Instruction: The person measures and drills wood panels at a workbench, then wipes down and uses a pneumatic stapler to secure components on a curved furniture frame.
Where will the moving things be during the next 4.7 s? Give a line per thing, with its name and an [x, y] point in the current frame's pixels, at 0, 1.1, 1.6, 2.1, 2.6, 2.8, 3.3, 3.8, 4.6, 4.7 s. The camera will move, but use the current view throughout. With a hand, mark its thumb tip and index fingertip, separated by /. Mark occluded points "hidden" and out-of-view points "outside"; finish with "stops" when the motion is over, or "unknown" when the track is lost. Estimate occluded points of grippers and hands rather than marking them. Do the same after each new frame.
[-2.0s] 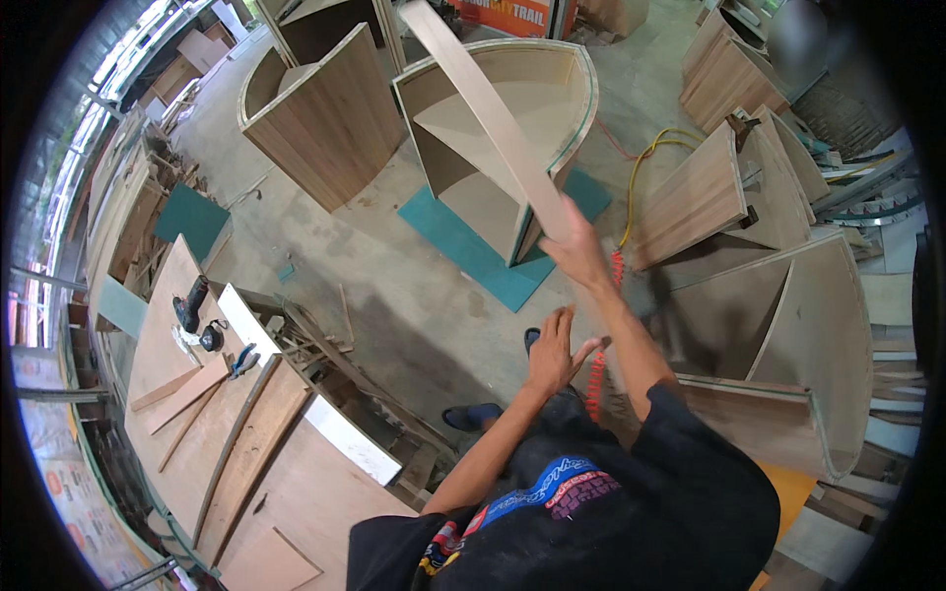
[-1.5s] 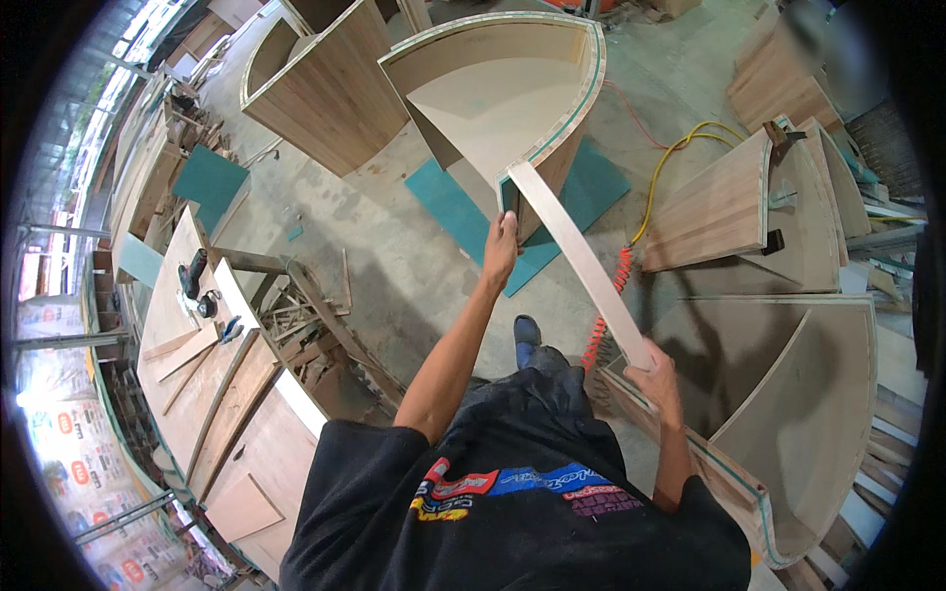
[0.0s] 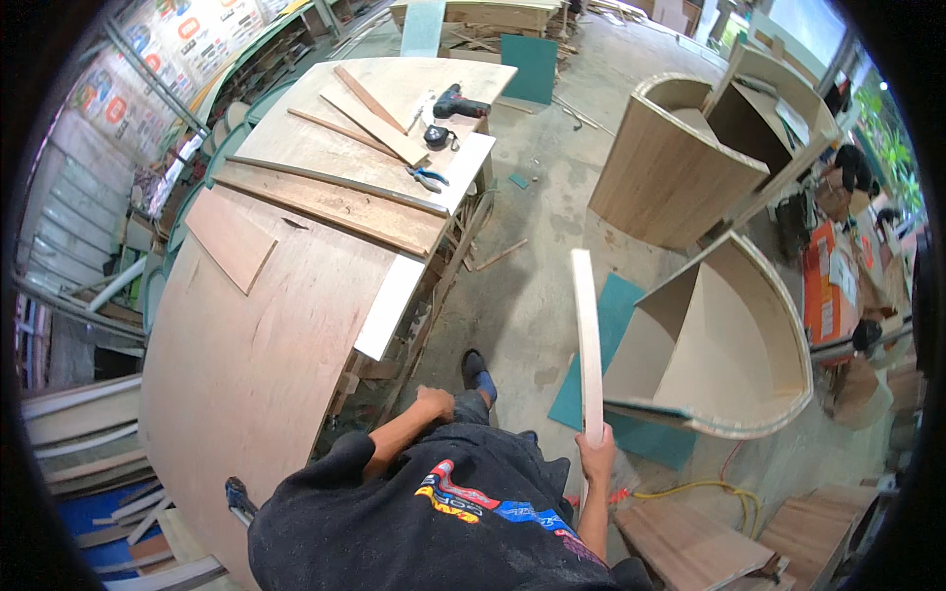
long pale wood strip: [588, 343] [459, 80] [450, 69] [474, 82] stops
thin wooden stick: [340, 130] [340, 130] [340, 130] [340, 130] [340, 130] [340, 130] [339, 125] [345, 126] [361, 124] [360, 124]
left hand: [457, 418]/[451, 407] [393, 19]/[405, 22] [416, 3]/[424, 6] [326, 18]/[326, 16] [327, 35]/[340, 26] [331, 37]/[351, 22] [403, 181]/[401, 190] [383, 215]/[377, 220] [427, 222]/[418, 225] [426, 223]/[417, 226]
right hand: [580, 436]/[595, 427] [509, 133]/[517, 121] [489, 94]/[495, 82] [488, 97]/[492, 87] [464, 160]/[460, 156] [448, 165]/[445, 160] [397, 169]/[395, 155] [402, 155]/[403, 165] [433, 162]/[433, 167] [427, 160]/[427, 165]

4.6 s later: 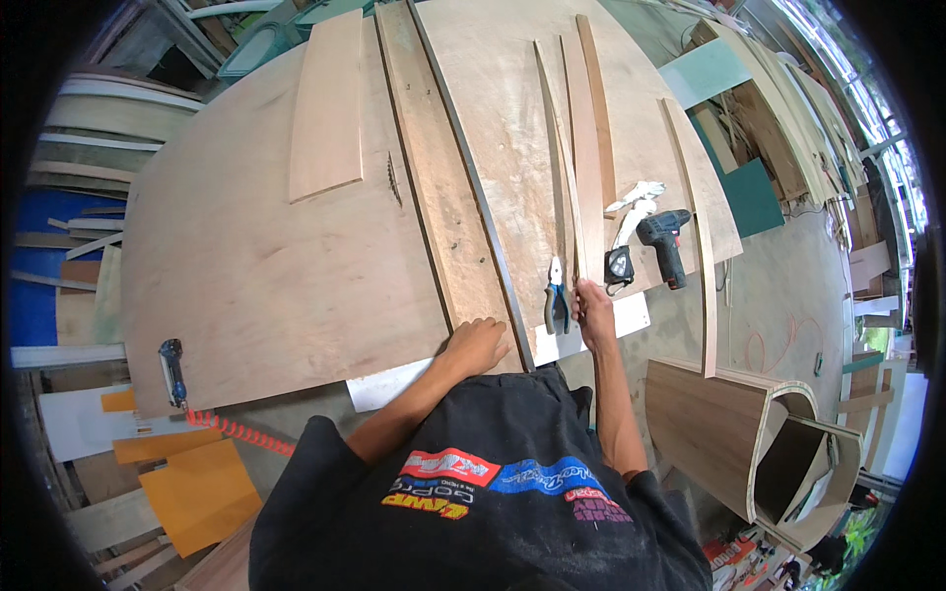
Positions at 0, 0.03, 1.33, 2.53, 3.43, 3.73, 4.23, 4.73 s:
left hand: [507, 347]/[499, 332] [505, 346]/[497, 331] [643, 498]/[714, 479] [450, 262]/[431, 257] stops
right hand: [580, 283]/[573, 284] [577, 274]/[572, 275] [565, 339]/[562, 328] [569, 333]/[574, 334] [572, 320]/[582, 333] [572, 320]/[581, 332] stops

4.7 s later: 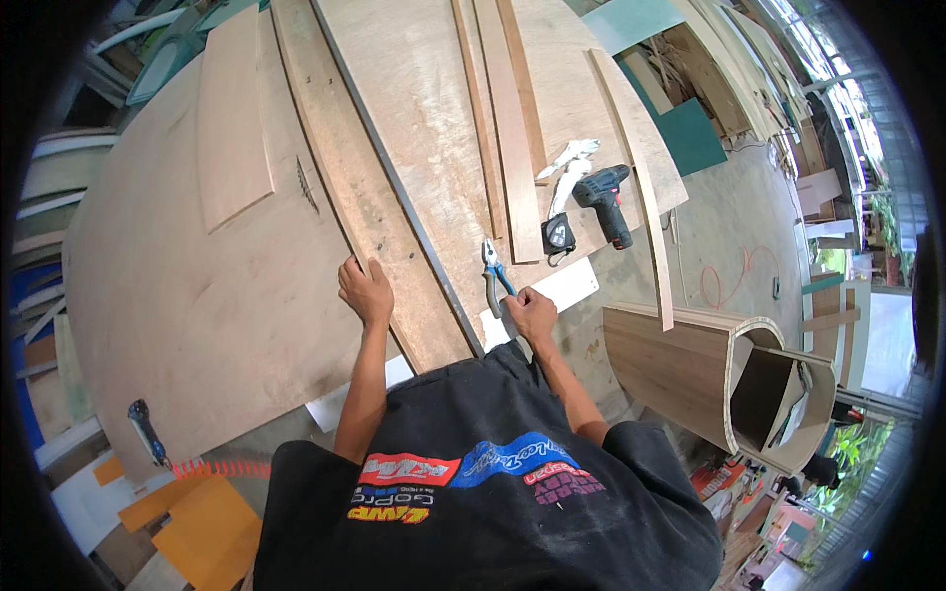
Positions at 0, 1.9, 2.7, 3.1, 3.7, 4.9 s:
black tape measure: [557, 235] [561, 236] [568, 235] [592, 250] [359, 306] [260, 246]
rectangular plywood panel: [232, 118] [232, 118] [217, 151] [215, 206] [201, 220] [201, 220]
left hand: [371, 261]/[356, 259] [264, 219]/[250, 228] [223, 190]/[204, 208] [219, 250]/[204, 264] [346, 289]/[364, 277] [266, 233]/[265, 234]
right hand: [511, 297]/[521, 307] [554, 239]/[586, 222] [556, 234]/[569, 236] [585, 242]/[594, 243] [370, 321]/[365, 289] [441, 259]/[444, 250]

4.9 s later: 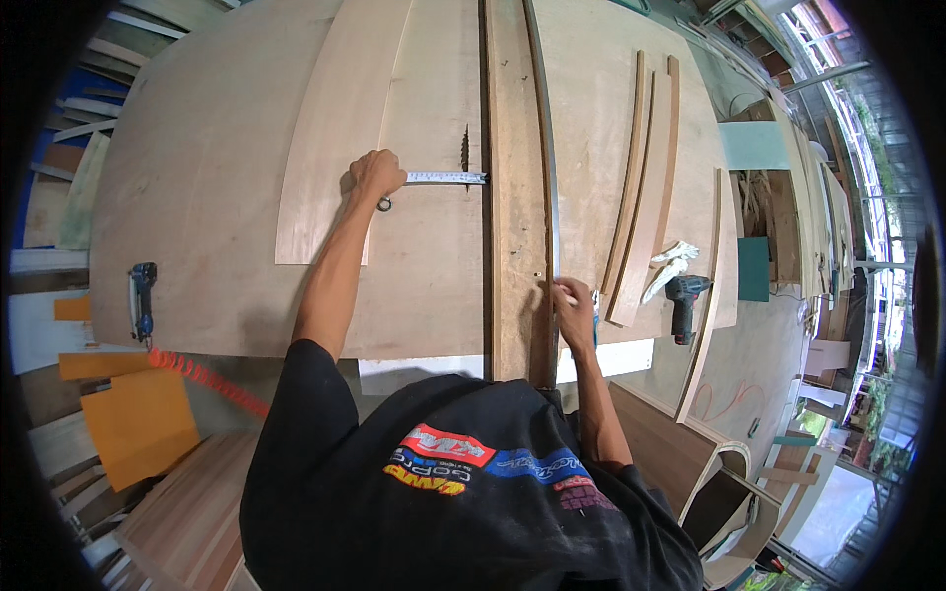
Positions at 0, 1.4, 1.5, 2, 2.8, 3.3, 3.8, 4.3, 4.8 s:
black tape measure: [384, 183] [384, 187] [382, 186] [384, 189] [351, 278] [349, 301] [274, 276] [286, 258] [253, 259]
left hand: [397, 175]/[392, 174] [397, 170]/[393, 167] [398, 170]/[394, 168] [398, 171]/[392, 169] [361, 263]/[356, 269] [364, 294]/[354, 287] [285, 268]/[282, 268] [302, 252]/[289, 249] [270, 258]/[269, 252]
right hand: [554, 288]/[558, 281] [566, 342]/[599, 327] [566, 344]/[599, 328] [566, 346]/[596, 332] [670, 325]/[695, 312] [673, 305]/[691, 303] stops

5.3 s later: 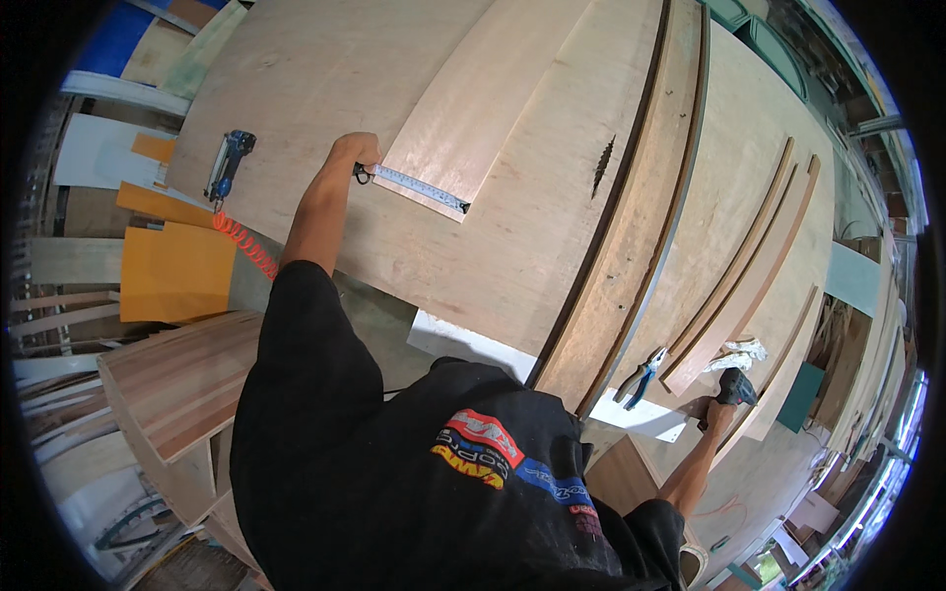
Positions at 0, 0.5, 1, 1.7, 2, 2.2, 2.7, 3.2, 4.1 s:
black tape measure: [361, 167] [364, 166] [364, 169] [358, 190] [426, 259] [454, 276] [454, 269] [459, 282] [459, 282]
cordless drill: [733, 390] [735, 394] [732, 428] [655, 403] [665, 373] [668, 357] [664, 338] [662, 329] [745, 219]
left hand: [365, 167]/[372, 166] [367, 165]/[369, 166] [374, 162]/[371, 162] [380, 189]/[381, 188] [447, 252]/[445, 249] [473, 267]/[471, 262] [477, 274]/[478, 242] [593, 300]/[585, 265] [602, 268]/[599, 233]
right hand: [717, 402]/[731, 405] [717, 398]/[729, 406] [718, 411]/[723, 408] [634, 397]/[643, 393] [645, 369]/[653, 369] [649, 356]/[654, 358] [645, 348]/[652, 348] [642, 344]/[654, 331] [719, 231]/[728, 233]

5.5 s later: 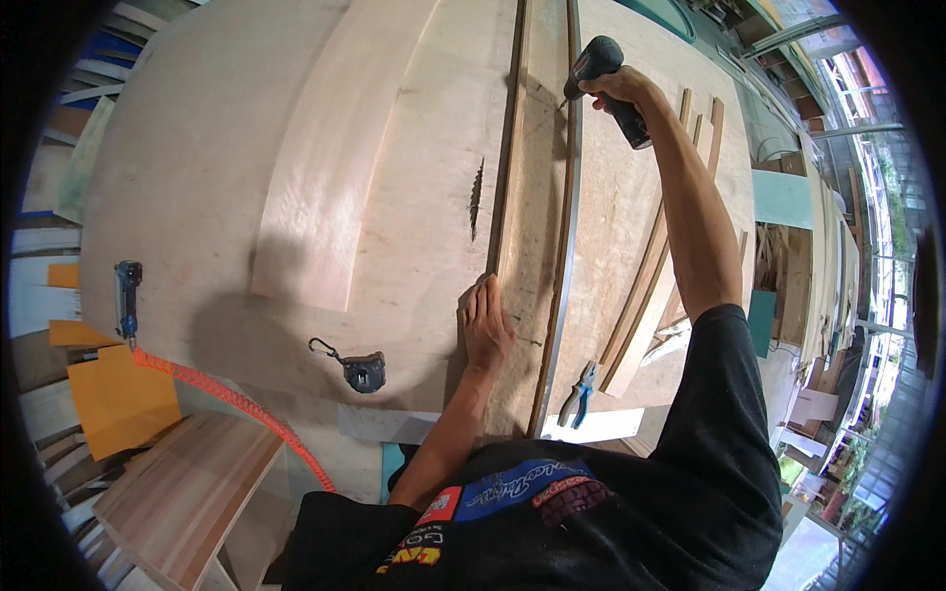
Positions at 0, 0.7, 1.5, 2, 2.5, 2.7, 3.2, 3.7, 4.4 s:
black tape measure: [365, 371] [365, 371] [364, 372] [409, 403] [413, 373] [427, 367] [375, 271] [390, 224] [394, 213]
cordless drill: [602, 66] [663, 295] [643, 336] stops
left hand: [501, 307]/[490, 277] [501, 308]/[489, 276] [398, 362]/[379, 341] [389, 341]/[380, 327] [428, 376]/[424, 347] [438, 345]/[427, 341] [426, 267]/[385, 260] [427, 222]/[397, 207] [431, 225]/[403, 225]
right hand: [579, 85]/[594, 91] [645, 306]/[658, 278] [625, 349]/[647, 331] [412, 411]/[412, 369] [412, 369]/[413, 359] [428, 343]/[424, 353] [502, 260]/[505, 268] [532, 271]/[554, 255] [563, 273]/[573, 259]

